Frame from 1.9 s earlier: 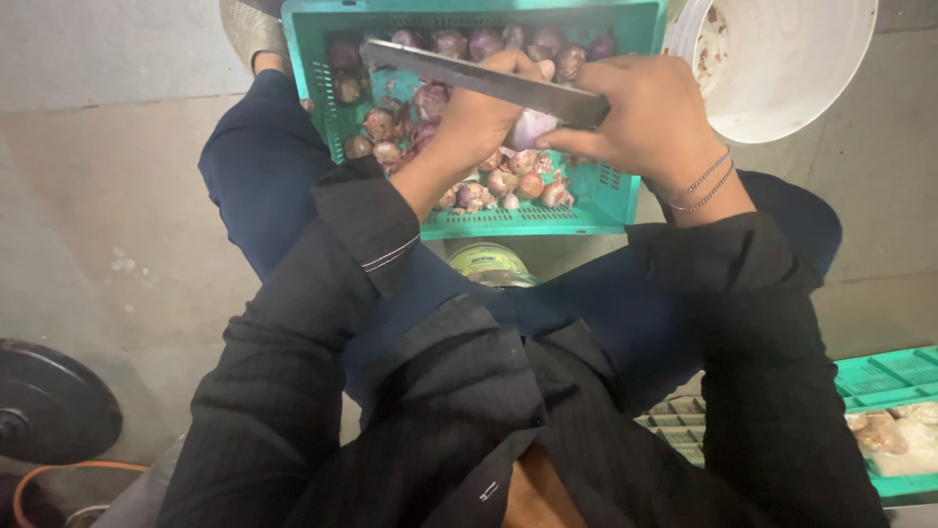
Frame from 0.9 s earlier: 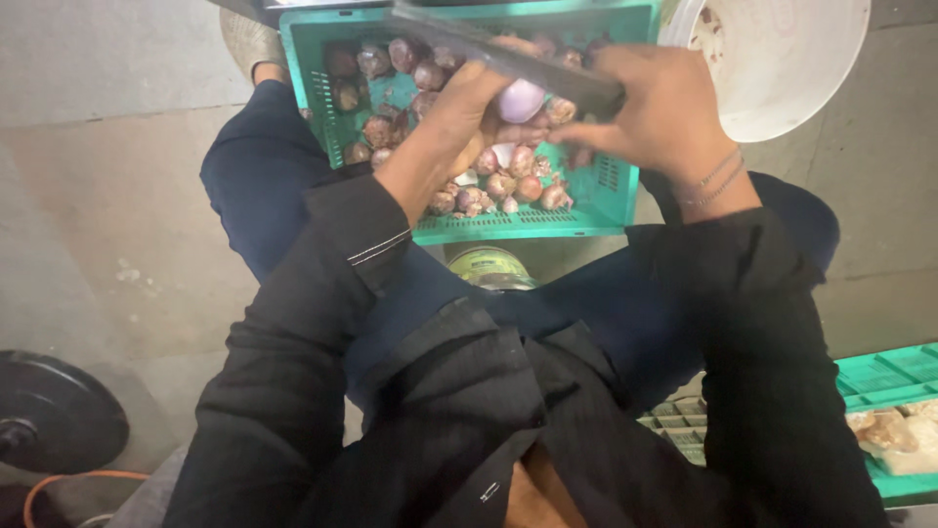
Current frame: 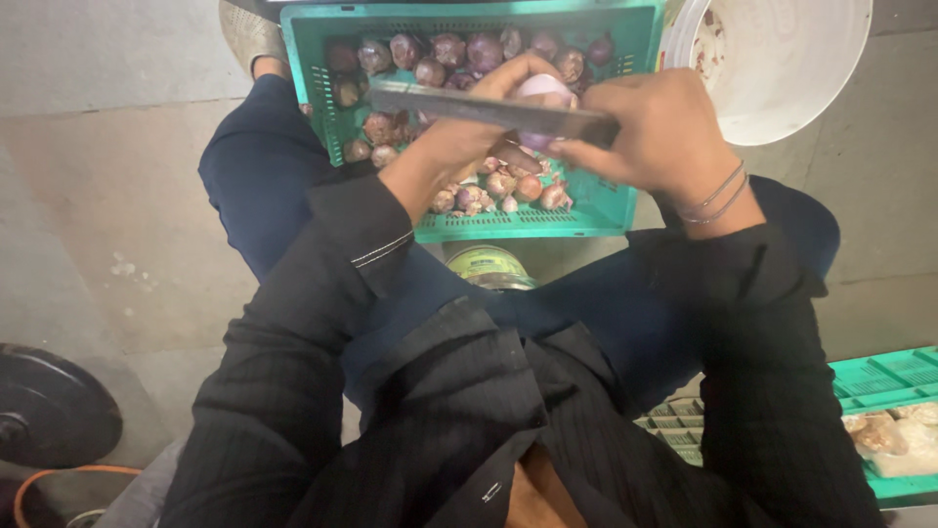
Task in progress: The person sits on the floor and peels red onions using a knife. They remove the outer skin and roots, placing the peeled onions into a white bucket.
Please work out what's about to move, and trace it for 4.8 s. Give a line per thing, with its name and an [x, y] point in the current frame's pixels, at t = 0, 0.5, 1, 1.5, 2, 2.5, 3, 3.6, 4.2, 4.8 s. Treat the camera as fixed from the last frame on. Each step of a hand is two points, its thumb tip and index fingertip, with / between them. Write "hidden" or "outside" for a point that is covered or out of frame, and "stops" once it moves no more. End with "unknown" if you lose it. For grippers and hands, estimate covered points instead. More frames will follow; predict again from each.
large kitchen knife with black handle: [513, 114] [481, 179] [570, 48] [452, 111] [484, 58] [478, 115] [472, 167] [556, 119] [526, 116] [536, 131]
pale purple peeled onion: [542, 109] [514, 80] [517, 78] [512, 69] [538, 78] [556, 66] [801, 64] hidden hidden hidden
left hand: [546, 99]/[553, 97] [495, 16]/[541, 57] [489, 19]/[531, 56] [465, 34]/[508, 52] [472, 38]/[520, 64] [471, 56]/[512, 84] [564, 123]/[566, 88] [472, 166]/[471, 160] [502, 180]/[499, 175] [523, 183]/[522, 175]
right hand: [556, 153]/[590, 126] [540, 210]/[567, 157] [546, 121]/[578, 82] [510, 118]/[542, 102] [528, 130]/[570, 64] [531, 142]/[562, 120] [524, 206]/[549, 137] [584, 173]/[602, 122] [571, 168]/[585, 127] [565, 170]/[579, 126]

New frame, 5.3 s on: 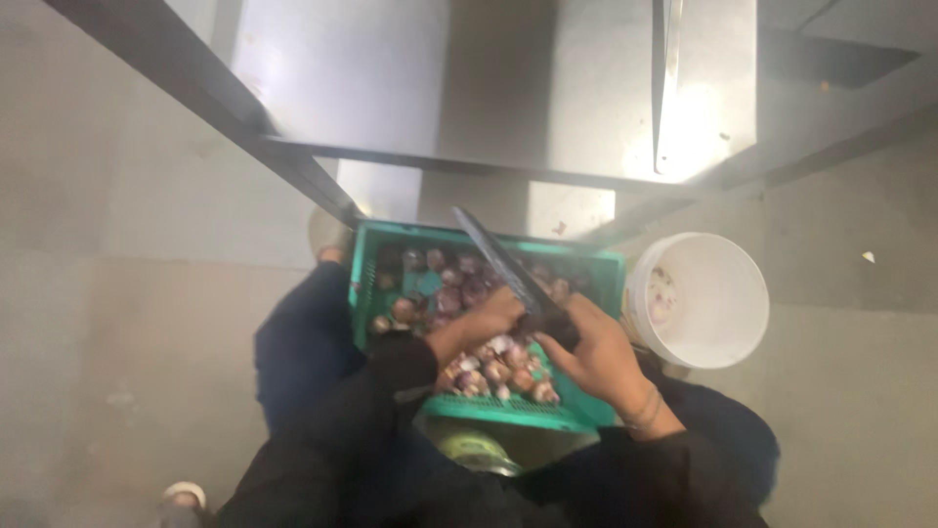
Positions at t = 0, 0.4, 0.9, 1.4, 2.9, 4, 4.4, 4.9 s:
large kitchen knife with black handle: [522, 286] [545, 270] [527, 268] [549, 264] [556, 283] [544, 302] [542, 307] [553, 301]
large red onion: hidden [529, 301] [511, 304] [508, 285] [518, 305] [501, 297] [502, 303] [511, 314]
left hand: [537, 297]/[550, 296] [535, 295]/[537, 280] [513, 298]/[520, 292] [491, 260]/[507, 261] [521, 275]/[520, 264] [488, 260]/[523, 282] [486, 264]/[523, 288] [491, 272]/[525, 292]
right hand: [540, 338]/[549, 297] [540, 344]/[571, 290] [530, 341]/[544, 308] [528, 338]/[535, 316] [539, 348]/[555, 312] [544, 336]/[528, 321] [542, 338]/[527, 325] [550, 332]/[535, 321]

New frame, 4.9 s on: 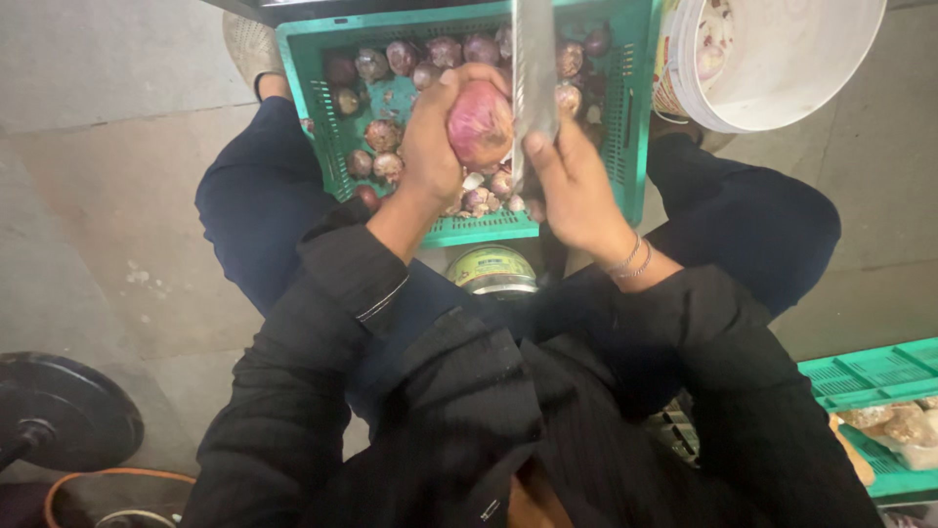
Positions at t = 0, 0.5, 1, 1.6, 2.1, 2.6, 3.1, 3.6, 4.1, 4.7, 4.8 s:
large kitchen knife with black handle: [535, 95] [514, 117] [504, 148] [525, 140] [520, 138] [510, 129] [516, 92] [523, 87] [502, 106] [490, 105] [490, 110]
large red onion: [481, 125] [476, 118] [472, 94] [504, 81] [506, 86] [478, 100] [491, 106] [471, 89] [455, 82] [446, 96] [449, 99]
left hand: [441, 68]/[496, 89] [436, 75]/[475, 74] [437, 83]/[469, 69] [491, 69]/[504, 50] [496, 75]/[507, 51] [454, 60]/[488, 72] [507, 69]/[498, 61] [446, 49]/[474, 66] [424, 40]/[450, 53] [421, 55]/[442, 78] [423, 51]/[446, 74]
right hand: [533, 140]/[516, 129] [517, 167]/[503, 162] [512, 173]/[494, 183] [524, 139]/[497, 169] [523, 141]/[488, 164] [511, 135]/[478, 139] [492, 156]/[504, 134] [505, 161]/[515, 133] [485, 166]/[507, 132] [485, 179]/[490, 149] [491, 181]/[493, 150]

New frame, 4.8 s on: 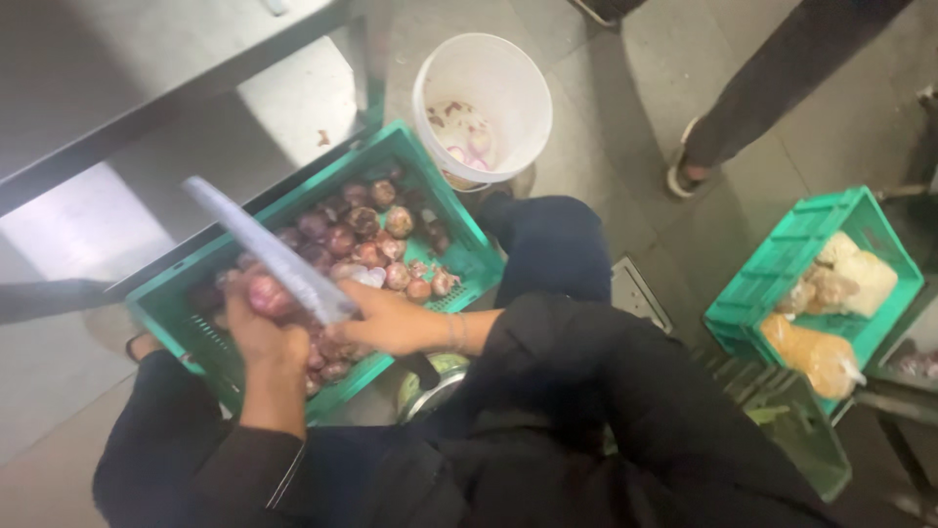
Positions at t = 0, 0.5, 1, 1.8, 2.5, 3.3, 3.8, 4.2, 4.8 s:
large kitchen knife with black handle: [305, 283] [305, 276] [369, 275] [422, 234] [322, 265] [317, 247] [352, 261] [344, 248] [323, 267]
large red onion: [273, 290] [280, 290] [379, 271] [385, 239] [293, 285] [323, 268] [343, 200] [383, 237] [350, 269]
left hand: [230, 271]/[258, 276] [244, 269]/[259, 297] [314, 268]/[333, 269] [364, 239]/[390, 242] [254, 266]/[294, 260] [314, 254]/[324, 241] [306, 181]/[332, 203] [378, 225]/[380, 226] [312, 270]/[339, 254]
right hand: [335, 333]/[330, 306] [328, 322]/[312, 300] [394, 299]/[374, 280] [409, 263]/[392, 254] [363, 294]/[361, 303] [359, 278]/[357, 281] [382, 282]/[381, 291] [374, 268]/[374, 281] [350, 285]/[351, 303]

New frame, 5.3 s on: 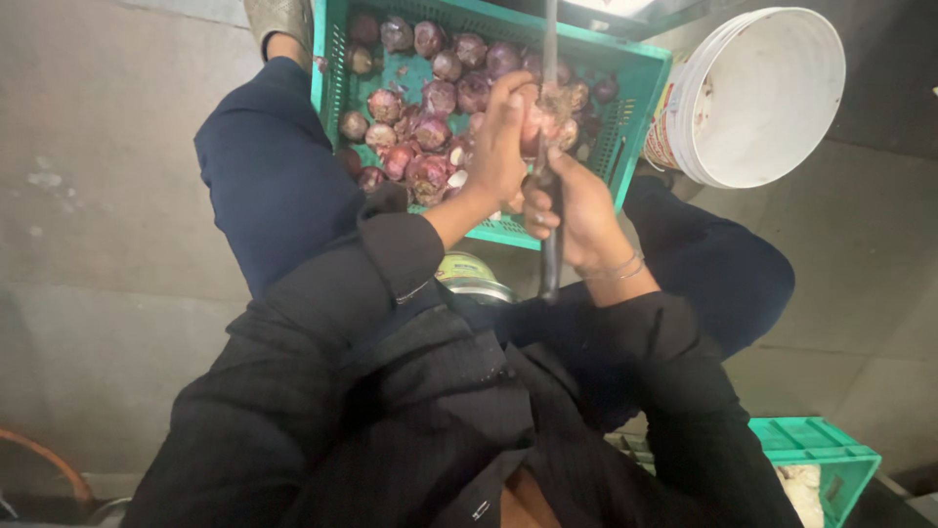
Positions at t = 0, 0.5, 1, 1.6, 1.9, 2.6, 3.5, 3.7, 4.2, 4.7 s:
large kitchen knife with black handle: [550, 117] [530, 119] [543, 114] [572, 111] [599, 101] [607, 98] [661, 110] [658, 113] [576, 110] [567, 112]
large red onion: [536, 122] [512, 98] [518, 125] [500, 115] [504, 100] [532, 150] [521, 126] [521, 112] [519, 104] [523, 104]
left hand: [508, 95]/[522, 72] [498, 78]/[492, 62] [519, 105]/[521, 102] [494, 86]/[518, 90] [482, 63]/[513, 73] [528, 121]/[544, 132] [537, 151]/[542, 103] [538, 147]/[536, 81] [540, 141]/[531, 68] [548, 146]/[538, 68]
right hand: [551, 151]/[533, 171] [550, 167]/[517, 193] [562, 155]/[547, 171] [574, 157]/[562, 144] [600, 159]/[618, 129] [563, 153]/[606, 127] [623, 147]/[659, 123] [616, 148]/[656, 124] [562, 176]/[589, 145] [557, 176]/[582, 150]

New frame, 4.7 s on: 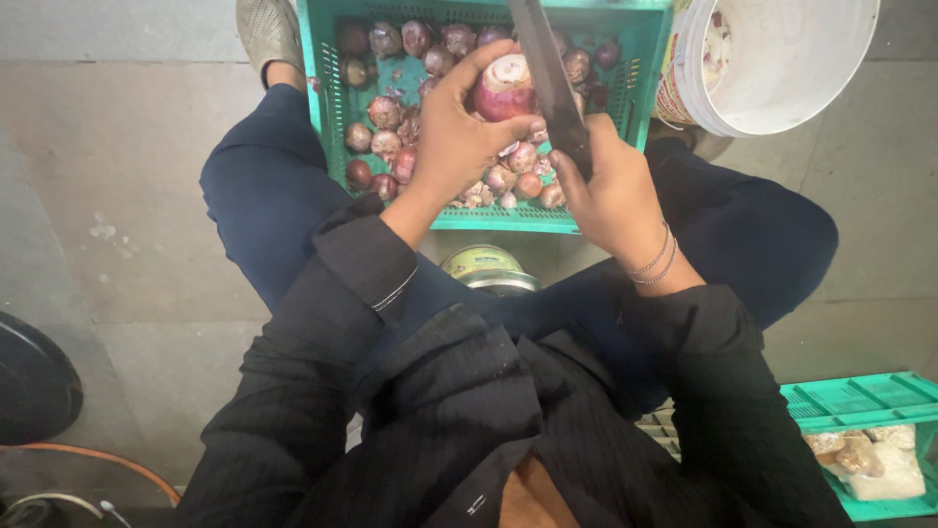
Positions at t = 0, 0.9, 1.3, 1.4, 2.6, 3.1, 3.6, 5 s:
large kitchen knife with black handle: [554, 88] [611, 73] [600, 74] [591, 81] [564, 101] [565, 101] [574, 99] [561, 99]
right hand: [555, 156]/[576, 125] [577, 137]/[600, 111] [584, 129]/[607, 112] [582, 143]/[604, 121] [568, 166]/[578, 114] [570, 161]/[579, 120] [578, 157]/[594, 140] [571, 165]/[587, 122]

